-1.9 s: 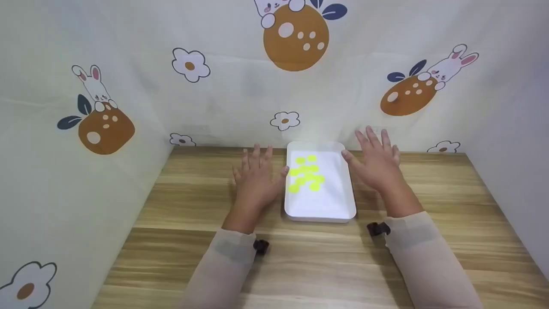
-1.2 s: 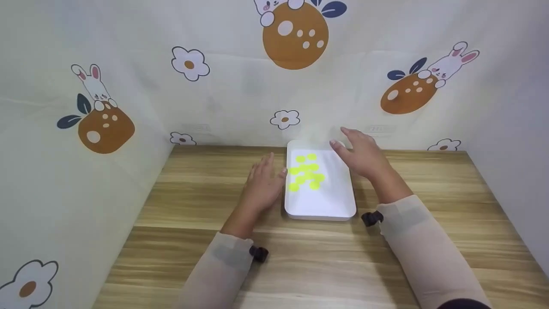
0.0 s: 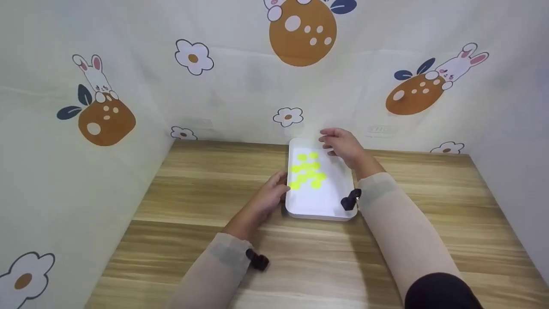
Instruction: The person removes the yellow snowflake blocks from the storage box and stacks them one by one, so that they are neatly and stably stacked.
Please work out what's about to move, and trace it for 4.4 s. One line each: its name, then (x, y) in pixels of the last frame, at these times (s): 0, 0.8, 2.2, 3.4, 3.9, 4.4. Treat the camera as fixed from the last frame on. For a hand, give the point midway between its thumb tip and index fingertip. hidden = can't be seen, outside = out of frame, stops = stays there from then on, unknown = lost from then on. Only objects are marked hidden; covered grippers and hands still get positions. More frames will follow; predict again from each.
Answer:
yellow snowflake block: (314, 155) (314, 155) (315, 155) (314, 142) (334, 135) (356, 142)
right hand: (318, 139) (312, 151) (312, 156) (316, 139) (336, 132) (358, 139)

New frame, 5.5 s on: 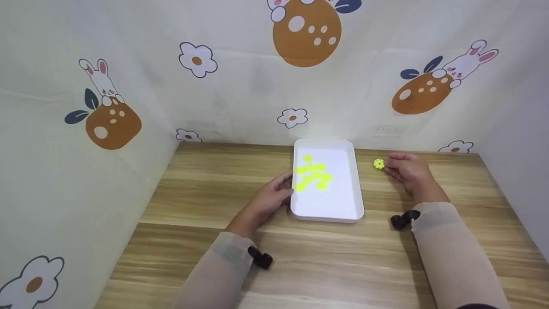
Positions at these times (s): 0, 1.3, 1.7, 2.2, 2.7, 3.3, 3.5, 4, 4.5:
right hand: (381, 162) (377, 158) (362, 148) (340, 142) (323, 147) (318, 155) (317, 159) (318, 166) (318, 167)

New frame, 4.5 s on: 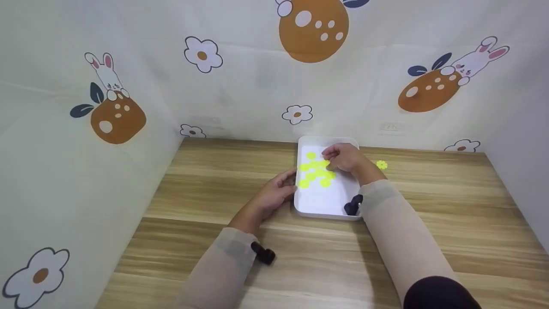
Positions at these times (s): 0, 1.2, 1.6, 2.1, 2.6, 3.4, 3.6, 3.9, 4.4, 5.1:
yellow snowflake block: (325, 164) (325, 160) (325, 153) (332, 140) (362, 141) (384, 157) (385, 159) stops
right hand: (322, 165) (324, 159) (324, 152) (332, 140) (361, 140) (384, 158) (385, 161) (383, 162) (383, 164) (381, 157)

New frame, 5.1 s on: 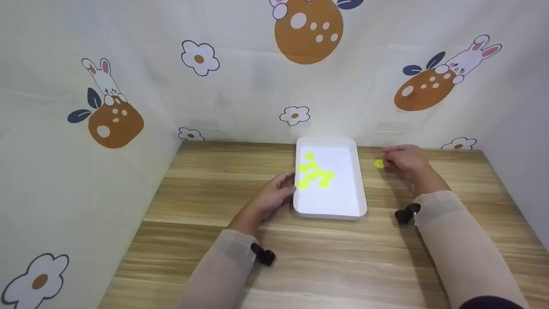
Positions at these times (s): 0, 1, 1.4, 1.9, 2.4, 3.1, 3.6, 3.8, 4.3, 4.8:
yellow snowflake block: (329, 175) (329, 175) (329, 175) (329, 175) (329, 174) (329, 173) (327, 172) (325, 169) (328, 155) (347, 150)
right hand: (379, 156) (337, 146) (327, 150) (323, 165) (325, 175) (325, 176) (324, 172) (322, 167) (326, 150) (345, 145)

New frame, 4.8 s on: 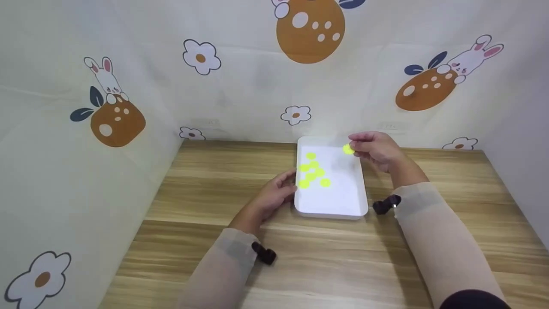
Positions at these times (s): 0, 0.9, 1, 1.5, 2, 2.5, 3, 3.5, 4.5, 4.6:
yellow snowflake block: (348, 149) (376, 154) (378, 155) (383, 159) stops
right hand: (346, 144) (374, 149) (376, 151) (384, 156) (384, 158) (382, 161) (384, 162) (381, 156) (331, 146) (327, 147)

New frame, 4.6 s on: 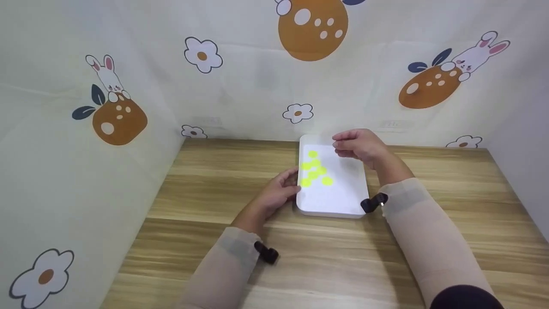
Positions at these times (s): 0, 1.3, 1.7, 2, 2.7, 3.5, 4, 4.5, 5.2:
yellow snowflake block: (327, 181) (327, 181) (328, 181) (328, 180) (328, 177) (325, 158) (342, 147) (365, 148) (384, 153)
right hand: (330, 145) (325, 180) (325, 182) (326, 181) (326, 177) (323, 154) (342, 142) (364, 143) (385, 149)

